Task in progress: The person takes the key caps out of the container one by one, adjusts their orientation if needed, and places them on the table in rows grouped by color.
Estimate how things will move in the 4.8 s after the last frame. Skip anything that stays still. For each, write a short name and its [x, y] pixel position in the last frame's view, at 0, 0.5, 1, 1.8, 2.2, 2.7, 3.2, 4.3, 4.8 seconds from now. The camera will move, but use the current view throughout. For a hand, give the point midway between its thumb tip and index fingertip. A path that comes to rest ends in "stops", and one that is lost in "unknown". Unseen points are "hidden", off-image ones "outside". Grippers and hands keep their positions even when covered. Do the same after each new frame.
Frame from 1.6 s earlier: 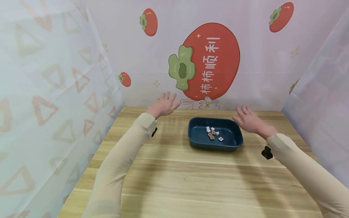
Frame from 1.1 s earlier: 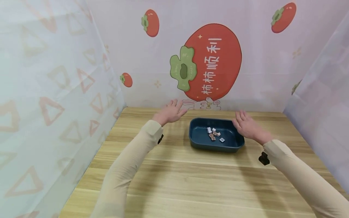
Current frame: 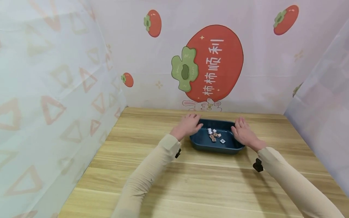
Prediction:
white key cap: [222, 141] [222, 141] [222, 141] [222, 141] [222, 141] [223, 141] hidden [216, 129] [211, 127]
left hand: [203, 120] [213, 127] [218, 134] [225, 139] [226, 141] [227, 143] [224, 141] [218, 131] [214, 129]

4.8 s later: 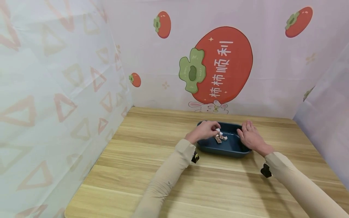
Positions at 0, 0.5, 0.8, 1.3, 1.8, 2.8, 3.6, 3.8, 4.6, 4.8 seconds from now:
white key cap: [218, 130] [210, 126] [203, 124] [192, 126] [183, 129] [169, 133] [166, 135] hidden hidden hidden
left hand: [221, 132] [213, 128] [206, 126] [194, 127] [184, 131] [170, 135] [167, 136] [168, 133] [182, 123] [186, 123]

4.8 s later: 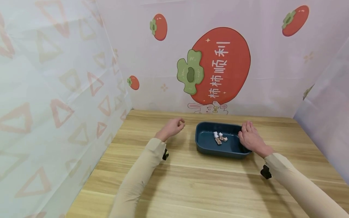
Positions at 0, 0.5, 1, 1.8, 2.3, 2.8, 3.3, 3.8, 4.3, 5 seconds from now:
white key cap: [216, 136] [216, 136] [216, 136] [216, 136] [216, 136] [216, 135] [216, 135] [215, 134] [214, 131] [209, 127]
left hand: [185, 124] [193, 124] [205, 127] [215, 132] [217, 135] [218, 136] [218, 136] [218, 136] [216, 133] [211, 130]

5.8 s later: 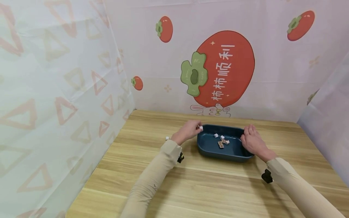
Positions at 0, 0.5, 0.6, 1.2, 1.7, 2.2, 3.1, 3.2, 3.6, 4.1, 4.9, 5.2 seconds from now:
white key cap: [201, 128] [193, 132] [191, 133] [182, 134] [178, 135] [175, 137] stops
left hand: [203, 129] [194, 133] [192, 135] [183, 137] [178, 137] [175, 139] [177, 132] [179, 131] [187, 131] [197, 130] [212, 130] [215, 132]

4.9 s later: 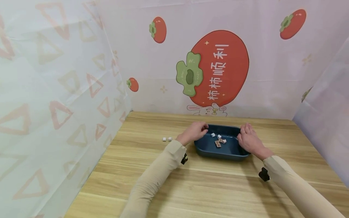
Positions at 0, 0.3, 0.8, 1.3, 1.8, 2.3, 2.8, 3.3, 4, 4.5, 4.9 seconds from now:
white key cap: [213, 134] [213, 134] [213, 134] [213, 134] [214, 135] [213, 136] [212, 137] [212, 136] [210, 130] [204, 128] [196, 128]
left hand: [209, 130] [211, 132] [215, 132] [216, 133] [216, 135] [215, 137] [215, 138] [215, 138] [213, 132] [207, 129] [199, 129]

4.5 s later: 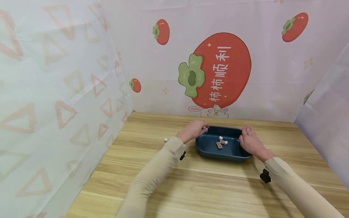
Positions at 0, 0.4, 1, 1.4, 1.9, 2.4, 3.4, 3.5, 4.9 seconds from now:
white key cap: [206, 129] [198, 129] [189, 135] [184, 137] [181, 139] [179, 140] stops
left hand: [208, 130] [201, 130] [192, 137] [186, 139] [181, 140] [179, 141] [192, 131] [193, 131] [218, 137]

